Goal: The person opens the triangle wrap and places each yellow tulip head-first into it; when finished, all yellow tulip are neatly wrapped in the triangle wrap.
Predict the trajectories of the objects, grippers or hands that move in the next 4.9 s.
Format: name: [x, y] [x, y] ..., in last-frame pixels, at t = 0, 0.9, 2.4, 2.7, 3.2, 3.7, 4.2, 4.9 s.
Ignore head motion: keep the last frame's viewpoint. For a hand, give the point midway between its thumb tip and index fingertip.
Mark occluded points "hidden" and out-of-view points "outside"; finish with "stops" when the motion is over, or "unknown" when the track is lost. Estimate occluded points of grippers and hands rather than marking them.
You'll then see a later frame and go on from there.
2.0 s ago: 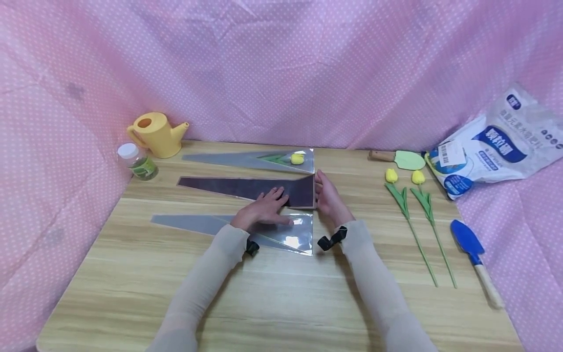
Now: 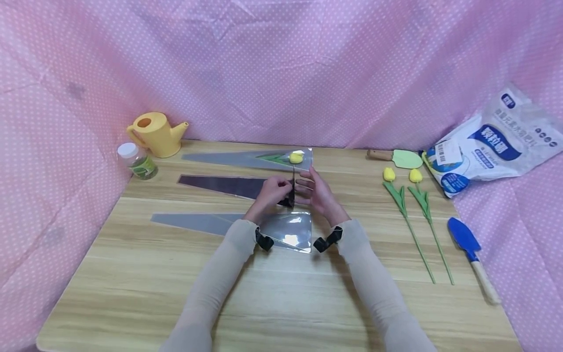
right hand: [304, 170] [295, 176] [306, 184] [308, 187] [307, 188] [306, 188] [316, 185] [370, 188]

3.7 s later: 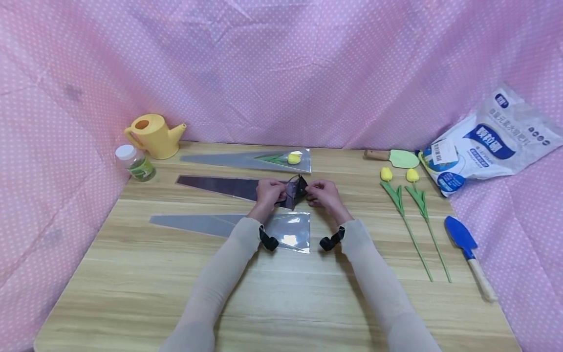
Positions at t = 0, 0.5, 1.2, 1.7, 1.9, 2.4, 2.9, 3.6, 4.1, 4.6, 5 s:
yellow tulip: [403, 215] [403, 215] [403, 215] [403, 215] [403, 215] [400, 215] [396, 217] [389, 215] [384, 210] [380, 204] [380, 199]
right hand: [304, 189] [314, 185] [367, 188] [397, 199] [402, 206] [404, 222] [400, 225] [390, 220] [384, 217] [377, 209] [379, 203]

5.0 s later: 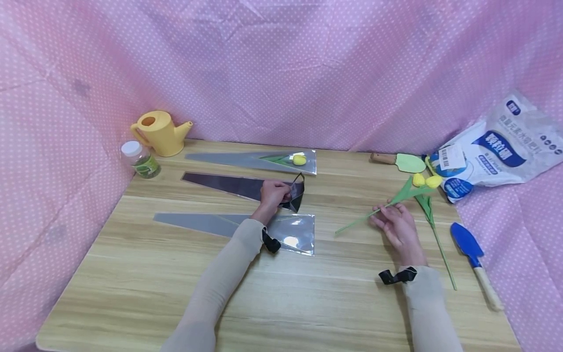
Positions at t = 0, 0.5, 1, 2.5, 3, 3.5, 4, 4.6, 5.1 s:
yellow tulip: [389, 203] [388, 198] [383, 192] [362, 179] [359, 179] [349, 180] [340, 183] [339, 182] [329, 182]
left hand: [288, 189] [288, 189] [288, 189] [295, 188] [295, 186] [301, 182] [305, 181] stops
right hand: [386, 207] [384, 199] [378, 192] [356, 176] [352, 177] [344, 179] [334, 181] [344, 177] [334, 180]

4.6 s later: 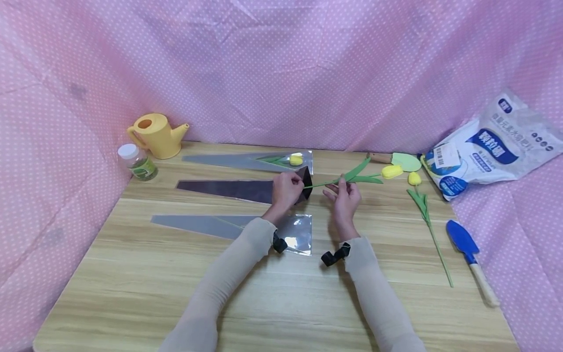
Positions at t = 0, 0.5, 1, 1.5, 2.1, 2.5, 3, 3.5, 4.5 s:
yellow tulip: [334, 182] [325, 182] [318, 183] [316, 182] [308, 183] [304, 183] [300, 184] [300, 184] [288, 184]
right hand: [340, 177] [329, 179] [322, 181] [333, 178] [321, 180] [319, 180] [330, 178] [331, 180] [318, 180]

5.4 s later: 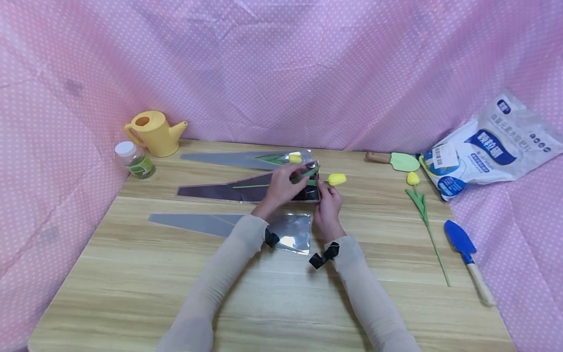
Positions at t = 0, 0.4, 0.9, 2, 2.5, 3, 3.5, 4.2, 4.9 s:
yellow tulip: [288, 184] [288, 184] [288, 185] [285, 188] [277, 188] [265, 189] [254, 189] [243, 187] [248, 185]
left hand: [306, 173] [298, 185] [298, 183] [297, 183] [299, 182] [298, 181] [296, 181] [286, 183] [290, 186]
right hand: [318, 179] [320, 179] [320, 179] [342, 178] [332, 178] [327, 182] [319, 181] [305, 194] [311, 198]

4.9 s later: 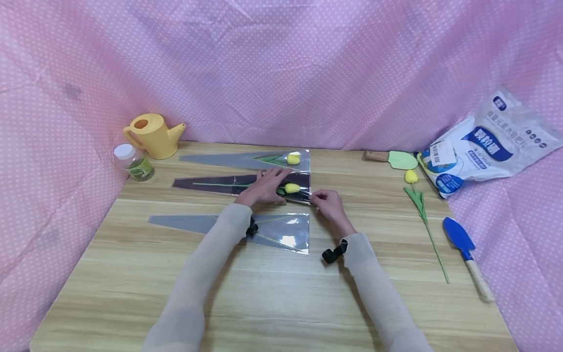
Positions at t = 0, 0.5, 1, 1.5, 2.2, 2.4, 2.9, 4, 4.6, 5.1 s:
left hand: [288, 186] [283, 186] [273, 201] [279, 220] [279, 243] [278, 246] [279, 246] [293, 235] [295, 223] [291, 223]
right hand: [309, 198] [317, 197] [314, 217] [307, 238] [306, 238] [306, 236] [300, 230] [317, 208] [311, 203] [304, 201]

